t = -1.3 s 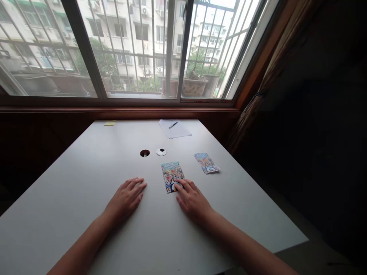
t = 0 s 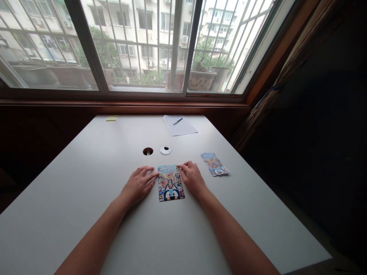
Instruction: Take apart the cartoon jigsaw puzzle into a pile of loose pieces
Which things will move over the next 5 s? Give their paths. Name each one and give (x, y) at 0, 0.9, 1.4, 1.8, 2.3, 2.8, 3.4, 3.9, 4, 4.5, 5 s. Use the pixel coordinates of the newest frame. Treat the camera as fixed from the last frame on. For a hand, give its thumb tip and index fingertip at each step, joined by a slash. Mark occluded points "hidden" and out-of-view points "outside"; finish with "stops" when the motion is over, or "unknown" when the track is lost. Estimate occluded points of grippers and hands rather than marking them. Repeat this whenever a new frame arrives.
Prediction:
cartoon jigsaw puzzle: (170, 183) (170, 182) (170, 182) (170, 182) (170, 182) (168, 185) (168, 186) (166, 193) (166, 193) (164, 195) (164, 196)
left hand: (154, 181)/(160, 174) (154, 181)/(159, 173) (154, 180)/(159, 173) (154, 180)/(159, 173) (154, 181)/(159, 174) (158, 187)/(162, 179) (158, 188)/(163, 179) (159, 186)/(164, 179) (159, 187)/(166, 179) (160, 189)/(168, 180) (161, 190)/(169, 180)
right hand: (181, 169)/(178, 167) (184, 170)/(181, 166) (184, 170)/(180, 167) (182, 170)/(179, 168) (179, 172)/(177, 166) (176, 175)/(175, 168) (175, 176)/(175, 168) (173, 181)/(171, 171) (173, 181)/(171, 172) (173, 181)/(171, 173) (174, 177)/(171, 175)

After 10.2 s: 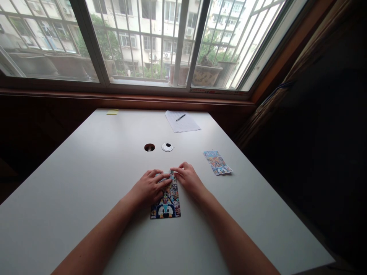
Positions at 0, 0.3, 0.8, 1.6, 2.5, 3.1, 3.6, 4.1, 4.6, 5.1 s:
right hand: (176, 174)/(170, 170) (178, 172)/(174, 169) (175, 178)/(173, 177) (177, 177)/(175, 176) (180, 172)/(174, 169) (177, 170)/(175, 170) (177, 172)/(174, 171) (175, 172)/(174, 174) (178, 171)/(180, 176) (176, 174)/(176, 177)

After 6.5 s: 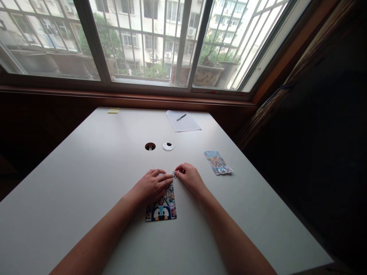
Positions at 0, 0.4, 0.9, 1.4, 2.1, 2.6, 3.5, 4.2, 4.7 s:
single jigsaw piece: (173, 173) (172, 172) (172, 171) (157, 166) hidden hidden (103, 165) stops
left hand: (164, 188)/(175, 181) (164, 186)/(173, 179) (166, 178)/(173, 171) (155, 171)/(158, 166) (124, 167)/(127, 162) (108, 169)/(112, 161) (146, 189)/(146, 178) (149, 191)/(149, 180) (148, 187)/(149, 177)
right hand: (176, 171)/(176, 172) (179, 171)/(177, 172) (179, 171)/(177, 172) (179, 172)/(177, 173) (178, 173)/(176, 174) (170, 185)/(168, 181) (164, 193)/(164, 180) (162, 190)/(163, 179) (162, 190)/(163, 179)

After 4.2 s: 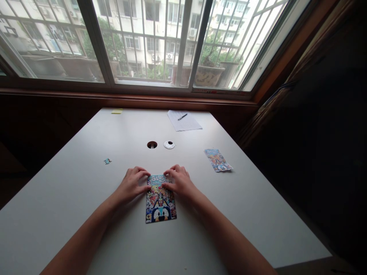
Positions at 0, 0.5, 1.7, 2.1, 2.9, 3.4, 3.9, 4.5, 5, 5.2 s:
left hand: (151, 186)/(150, 176) (149, 183)/(150, 174) (149, 177)/(149, 177) (150, 178)/(150, 178) (152, 178)/(152, 174) stops

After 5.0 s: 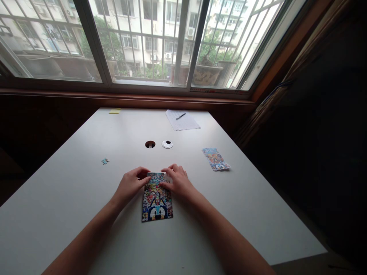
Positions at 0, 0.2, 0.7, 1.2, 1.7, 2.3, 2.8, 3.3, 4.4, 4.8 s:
light blue section of joined jigsaw pieces: hidden hidden (155, 176) (154, 176) (153, 175) (149, 171) (147, 172) (147, 173) (134, 170) (109, 165)
left hand: (151, 177)/(151, 175) (151, 177)/(151, 175) (150, 176)/(151, 173) (151, 180)/(153, 170) (149, 177)/(152, 171) (145, 172)/(145, 168) (144, 172)/(143, 168) (144, 172)/(143, 167) (130, 169)/(128, 162) (106, 162)/(102, 154)
right hand: (160, 184)/(161, 171) (160, 184)/(161, 172) (159, 183)/(159, 169) (164, 180)/(160, 170) (164, 180)/(159, 169) (164, 179)/(161, 169) (161, 182)/(157, 176) (159, 181)/(155, 178) (163, 178)/(159, 172) (163, 179)/(159, 173)

